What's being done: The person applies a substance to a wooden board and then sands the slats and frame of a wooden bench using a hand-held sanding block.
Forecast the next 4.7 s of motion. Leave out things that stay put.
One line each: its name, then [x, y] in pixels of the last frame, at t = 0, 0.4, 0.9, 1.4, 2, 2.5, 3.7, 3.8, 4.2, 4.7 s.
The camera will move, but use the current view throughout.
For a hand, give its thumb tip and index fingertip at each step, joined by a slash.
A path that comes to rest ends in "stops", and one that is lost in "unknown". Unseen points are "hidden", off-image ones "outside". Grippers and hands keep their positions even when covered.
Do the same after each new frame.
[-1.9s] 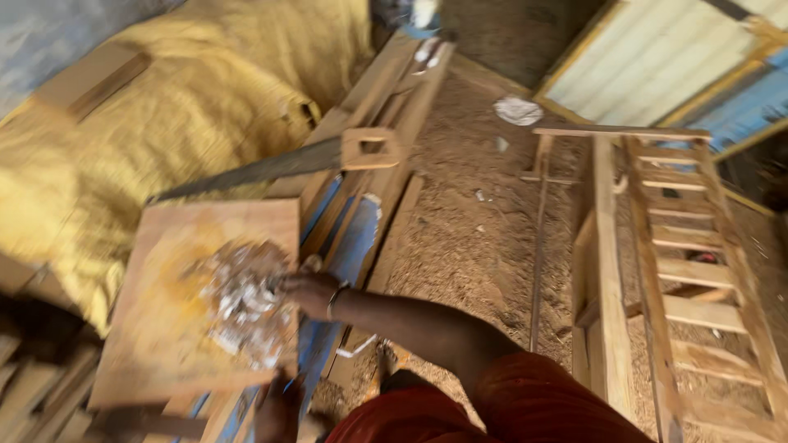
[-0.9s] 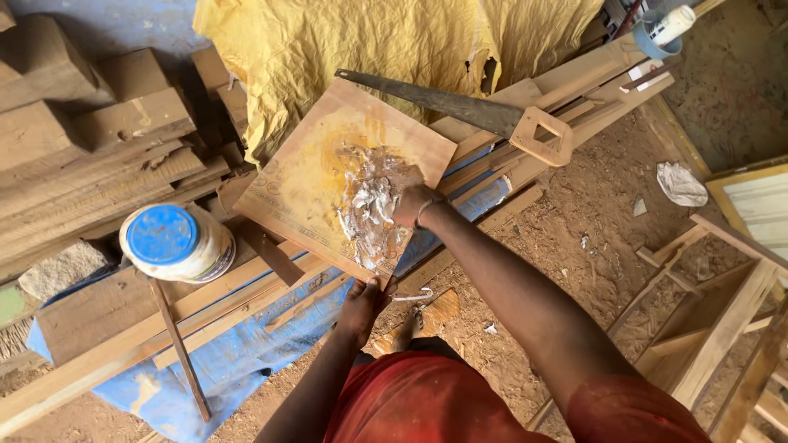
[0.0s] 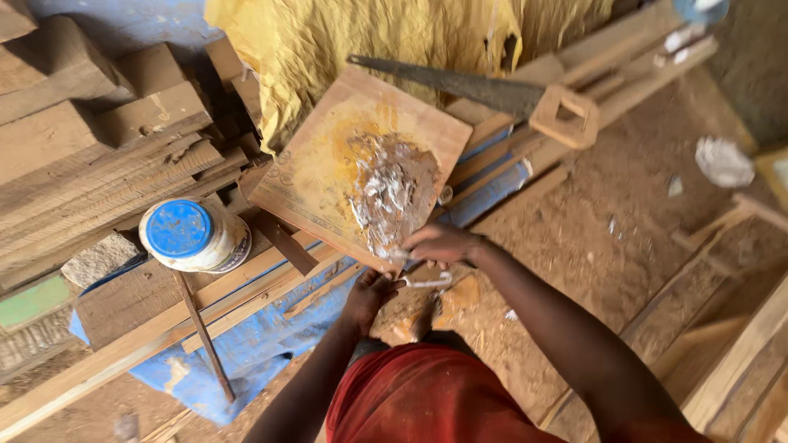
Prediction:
small flat putty scraper: [401, 255] [514, 326] outside outside outside outside outside outside outside outside
left hand: [387, 277]/[391, 276] [356, 335]/[354, 333] [360, 358]/[344, 366] [495, 388]/[480, 378] [553, 357]/[542, 347] [647, 318]/[633, 307] [739, 378]/[733, 374] [746, 378]/[739, 373] outside outside
right hand: [416, 255]/[411, 249] [515, 335]/[511, 327] outside outside outside outside outside outside outside outside

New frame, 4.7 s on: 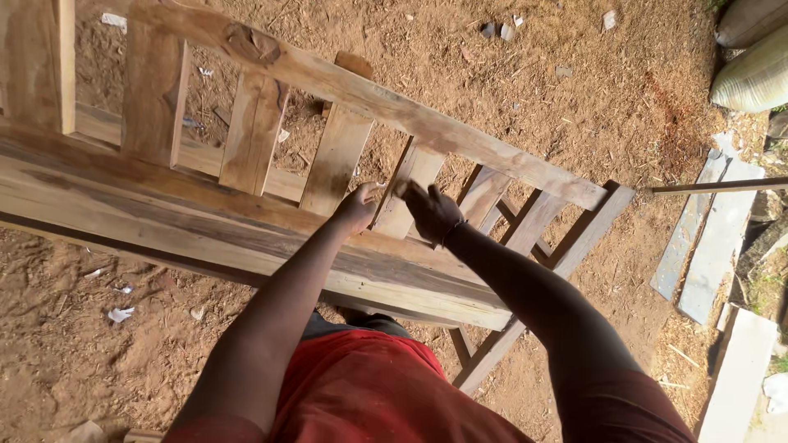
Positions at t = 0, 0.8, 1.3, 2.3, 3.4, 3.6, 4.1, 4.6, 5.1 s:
small flat putty scraper: [404, 190] [424, 171] [397, 177] [366, 263] [389, 233] [377, 234] [366, 255] [358, 263] [415, 258]
left hand: [372, 205]/[375, 185] [370, 201]/[374, 186] [355, 210]/[355, 195] [358, 225]/[366, 212] [309, 258]/[318, 250] [317, 257]/[324, 248] [325, 249]/[330, 241] [344, 232]/[358, 221] [362, 257]/[372, 245]
right hand: [417, 205]/[400, 191] [431, 193]/[417, 168] [395, 190]/[394, 176] [371, 274]/[365, 260] [382, 248]/[392, 228] [370, 241]/[377, 227] [359, 253]/[365, 247] [354, 259]/[353, 256] [416, 260]/[418, 239]

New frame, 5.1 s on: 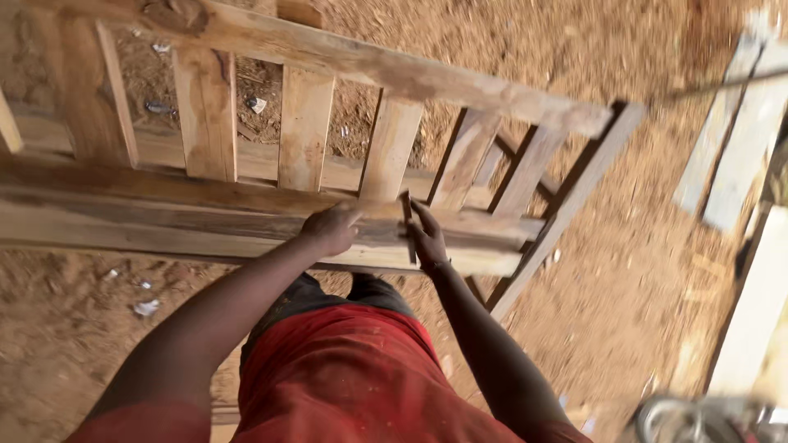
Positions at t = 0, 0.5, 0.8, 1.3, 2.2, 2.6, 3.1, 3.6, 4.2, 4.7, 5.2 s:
small flat putty scraper: [408, 219] [394, 158] [404, 164] [388, 171] [397, 178] [399, 138] [401, 146] [395, 108] [413, 140] [383, 92] [397, 113]
left hand: [351, 228]/[360, 213] [356, 262]/[353, 251] [347, 251]/[345, 241] [336, 229]/[335, 218] [357, 236]/[356, 228] [342, 231]/[340, 222] [337, 220]/[332, 215] [343, 223]/[341, 217] [333, 209]/[327, 203] [318, 216]/[317, 211] [313, 207]/[314, 201]
right hand: [408, 221]/[408, 199] [412, 188]/[388, 167] [403, 175]/[397, 155] [384, 186]/[378, 171] [397, 209]/[392, 175] [399, 158]/[393, 142] [400, 166]/[395, 151] [403, 136]/[392, 110] [418, 156]/[403, 135] [385, 109]/[378, 100] [394, 118]/[390, 114]

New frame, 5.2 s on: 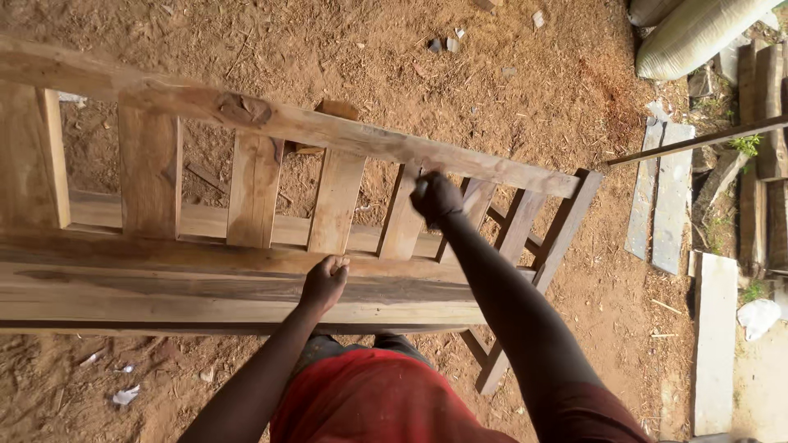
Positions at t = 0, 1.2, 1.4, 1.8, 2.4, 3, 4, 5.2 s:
small flat putty scraper: [421, 185] [501, 210] [493, 182] [503, 182] [502, 184] [506, 181] [497, 192] [492, 184]
left hand: [346, 266]/[344, 262] [428, 238]/[428, 216] [421, 278]/[416, 261] [424, 284]/[420, 272] [410, 268]/[400, 269] [434, 266]/[427, 257] [439, 274]/[427, 265] [426, 264]/[421, 258]
right hand: [419, 189]/[414, 186] [500, 215]/[501, 196] [490, 198]/[492, 180] [496, 187]/[500, 174] [502, 198]/[499, 182] [502, 172]/[497, 186] [495, 204]/[493, 184] [485, 185]/[484, 191]

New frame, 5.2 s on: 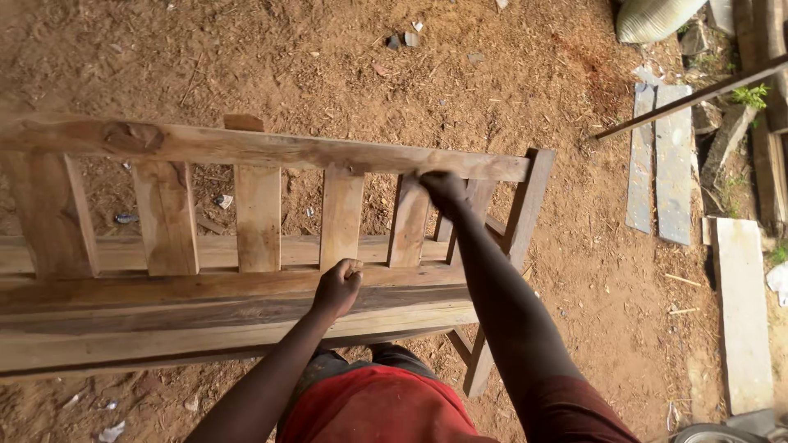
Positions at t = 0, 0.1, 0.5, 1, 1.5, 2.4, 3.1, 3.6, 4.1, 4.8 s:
small flat putty scraper: [424, 180] [410, 211] [431, 185] [443, 183] [440, 235] [427, 222] [432, 243] [424, 254] [416, 247] [422, 229]
left hand: [360, 275]/[358, 269] [366, 272]/[361, 267] [378, 288]/[364, 275] [402, 289]/[391, 280] [387, 279]/[378, 280] [392, 280]/[380, 277] [389, 289]/[383, 285] [386, 287]/[380, 283] [392, 289]/[388, 287] [384, 270]/[376, 267]
right hand: [416, 182]/[419, 188] [410, 204]/[411, 209] [438, 214]/[431, 191] [438, 192]/[439, 177] [441, 242]/[429, 229] [429, 238]/[422, 226] [435, 259]/[429, 236] [428, 267]/[418, 250] [416, 259]/[411, 249] [423, 241]/[417, 225]

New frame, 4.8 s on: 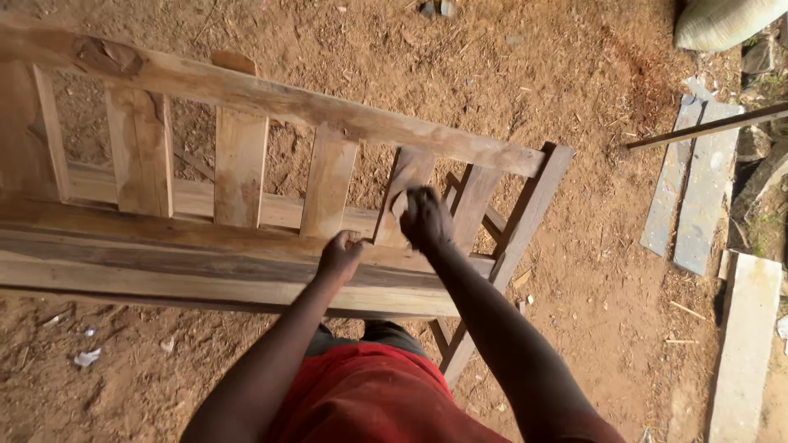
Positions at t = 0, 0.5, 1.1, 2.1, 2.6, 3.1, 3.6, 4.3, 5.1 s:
small flat putty scraper: [411, 204] [406, 210] [411, 203] [419, 179] [402, 225] [401, 225] [407, 226] [398, 250] [397, 253]
left hand: [363, 240]/[356, 236] [359, 224]/[355, 221] [352, 244]/[353, 245] [362, 244]/[361, 245] [358, 259]/[358, 261] [350, 259]/[351, 261] [344, 257]/[341, 261] [335, 274]/[335, 273] [312, 267]/[314, 265]
right hand: [409, 218]/[407, 199] [405, 229]/[399, 214] [413, 223]/[405, 204] [419, 197]/[418, 190] [411, 247]/[396, 229] [398, 239]/[395, 223] [407, 239]/[405, 228] [388, 265]/[396, 246] [389, 258]/[393, 249]

